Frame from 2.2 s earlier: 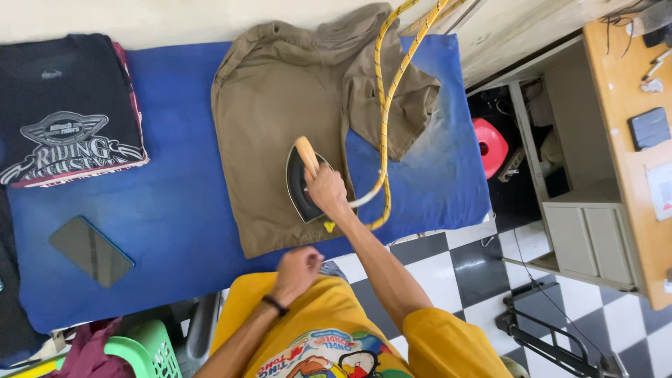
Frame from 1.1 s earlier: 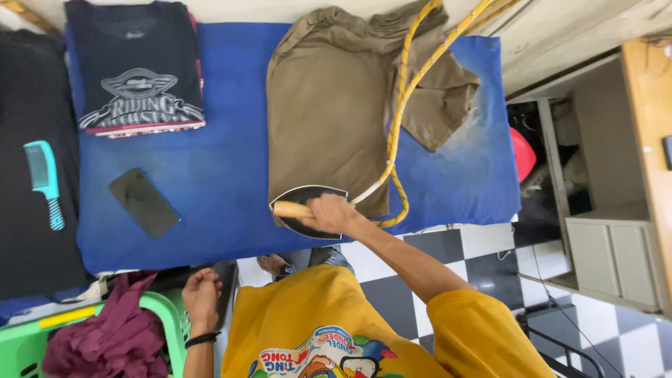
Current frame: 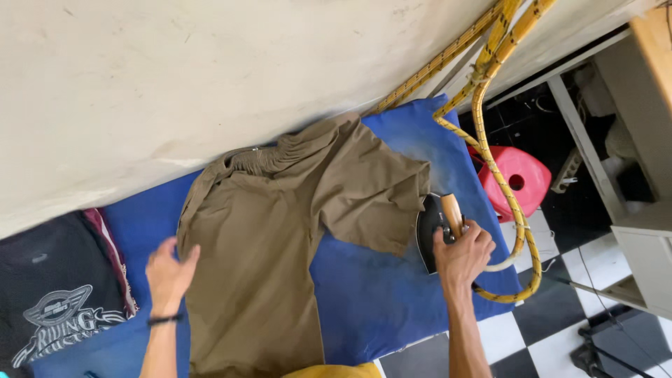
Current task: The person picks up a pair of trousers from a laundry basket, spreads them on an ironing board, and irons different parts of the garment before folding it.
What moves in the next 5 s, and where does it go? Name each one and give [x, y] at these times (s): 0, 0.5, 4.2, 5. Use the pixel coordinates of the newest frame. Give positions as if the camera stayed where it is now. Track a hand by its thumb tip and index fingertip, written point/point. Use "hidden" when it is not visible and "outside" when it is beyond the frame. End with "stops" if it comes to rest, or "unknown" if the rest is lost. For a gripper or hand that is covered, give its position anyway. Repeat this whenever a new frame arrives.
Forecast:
olive-brown short trousers: [284, 233] [280, 237] outside [260, 263]
left hand: [197, 254]/[176, 245] [211, 195]/[207, 187] outside [145, 364]/outside
right hand: [441, 235]/[470, 228] [293, 168]/[257, 146] outside [360, 234]/[371, 234]

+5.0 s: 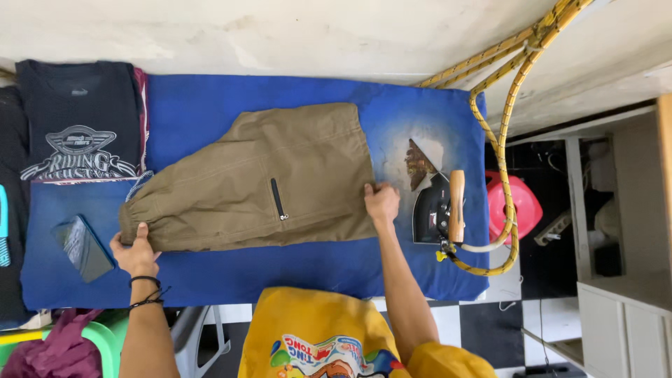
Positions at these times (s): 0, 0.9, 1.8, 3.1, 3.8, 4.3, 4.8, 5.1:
black steam iron with wooden handle: [438, 210] [438, 210] [438, 210] [331, 204] [315, 176] [396, 185] [220, 202] [266, 198]
olive-brown short trousers: [268, 184] [269, 217] [266, 217] [260, 217] stops
left hand: [140, 226]/[121, 235] [129, 253]/[116, 256] [265, 152]/[259, 155] [205, 246]/[196, 227] [207, 234]/[192, 212] [180, 232]/[170, 212] [145, 246]/[139, 227] [144, 246]/[138, 227]
right hand: [368, 186]/[377, 192] [378, 259]/[386, 265] [345, 177]/[350, 166] [317, 211]/[335, 196] [308, 168]/[327, 174] [391, 178]/[409, 181] [203, 201]/[220, 184] [258, 192]/[281, 190]

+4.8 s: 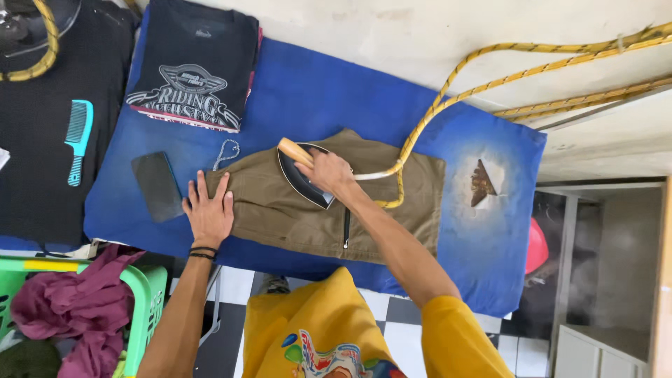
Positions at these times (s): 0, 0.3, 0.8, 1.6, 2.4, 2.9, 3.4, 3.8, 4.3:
black steam iron with wooden handle: [309, 173] [346, 181] [439, 221] [384, 239] [280, 187] [298, 212] [480, 180] [498, 170] [498, 170]
left hand: [229, 198]/[227, 178] [229, 198]/[227, 177] [222, 194]/[211, 175] [256, 208]/[252, 188] [185, 239]/[181, 228] [189, 203]/[195, 196] [305, 167]/[310, 160] [342, 145]/[339, 125] [338, 194]/[346, 185]
right hand: [300, 168]/[311, 156] [345, 173]/[361, 177] [440, 211]/[450, 224] [387, 234]/[396, 248] [275, 178]/[294, 185] [287, 207]/[309, 214] [495, 173]/[500, 182] [480, 161]/[490, 151] [439, 203]/[439, 195]

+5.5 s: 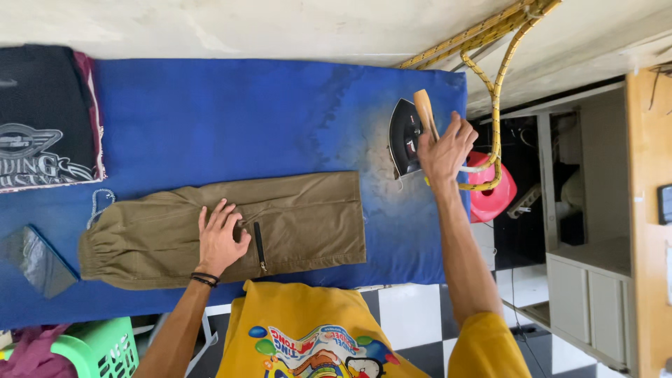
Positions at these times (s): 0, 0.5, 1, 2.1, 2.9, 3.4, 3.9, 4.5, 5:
black steam iron with wooden handle: [414, 136] [414, 137] [414, 137] [414, 137] [348, 181] [271, 199] [246, 205] [411, 179] [415, 174]
olive-brown short trousers: [231, 229] [231, 229] [234, 234] [229, 235] [229, 235] [229, 235] [229, 235] [232, 236] [263, 232]
left hand: [243, 235]/[241, 224] [240, 229]/[232, 219] [215, 207]/[206, 211] [255, 222]/[242, 197] [217, 222]/[206, 200] [140, 250]/[127, 228] [143, 229]/[125, 207] [120, 247]/[77, 246] [216, 256]/[179, 242]
right hand: [427, 142]/[450, 123] [376, 172]/[388, 171] [353, 205]/[353, 208] [381, 178]/[398, 155] [351, 178]/[360, 171] [260, 206]/[272, 186] [232, 204]/[254, 196] [420, 182]/[437, 177] [397, 201]/[408, 189]

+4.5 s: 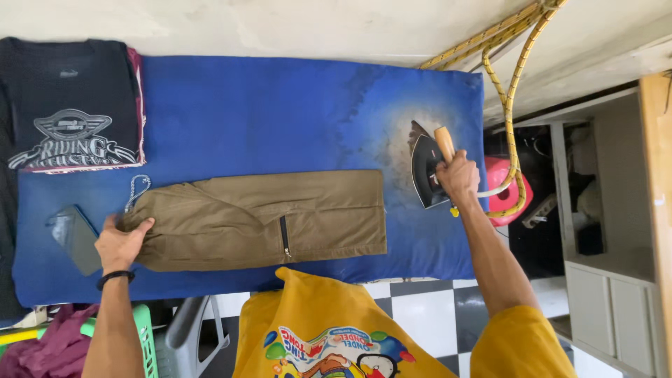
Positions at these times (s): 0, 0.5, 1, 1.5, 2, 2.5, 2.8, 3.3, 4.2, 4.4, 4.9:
olive-brown short trousers: [257, 218] [288, 214] [291, 214] [290, 212] [292, 211] [290, 211] [290, 209] [291, 210] [281, 147] [272, 154] [276, 156]
left hand: [155, 219]/[116, 217] [245, 231]/[211, 216] [225, 201]/[228, 171] [209, 198]/[215, 194] [214, 189]/[214, 180] [211, 182]/[203, 169] [221, 184]/[210, 175] [210, 193]/[200, 184] [232, 217]/[234, 215] [234, 228]/[228, 235] [239, 235]/[230, 231]
right hand: [442, 170]/[458, 165] [420, 185]/[431, 173] [244, 240]/[274, 211] [221, 212]/[234, 203] [245, 229]/[253, 216] [240, 235]/[248, 219] [192, 258]/[195, 234] [219, 254]/[225, 239] [333, 68]/[346, 44] [324, 97]/[330, 91] [314, 227]/[325, 222]

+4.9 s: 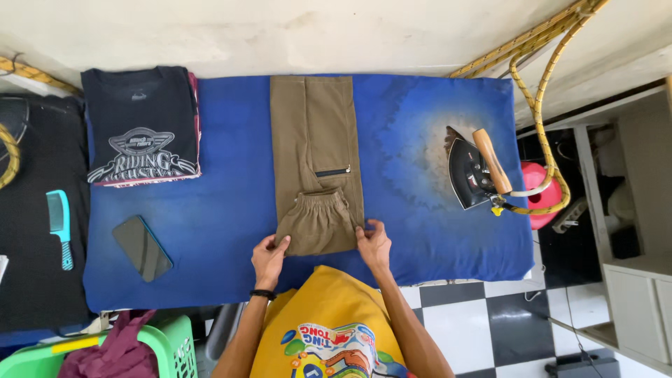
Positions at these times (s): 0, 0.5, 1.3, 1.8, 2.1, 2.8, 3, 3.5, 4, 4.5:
left hand: [291, 242]/[280, 240] [300, 254]/[282, 229] [288, 233]/[285, 240] [307, 220]/[297, 214] [312, 223]/[304, 217] [305, 240]/[305, 240] [303, 246]/[298, 240] [298, 241]/[293, 233] [322, 256]/[325, 233] [297, 262]/[305, 246]
right hand: [359, 233]/[368, 228] [352, 239]/[362, 223] [352, 229]/[359, 231] [342, 223]/[356, 215] [340, 229]/[347, 222] [352, 258]/[360, 236] [354, 257]/[361, 237] [334, 265]/[331, 245] [329, 280]/[324, 241] [354, 267]/[343, 250]

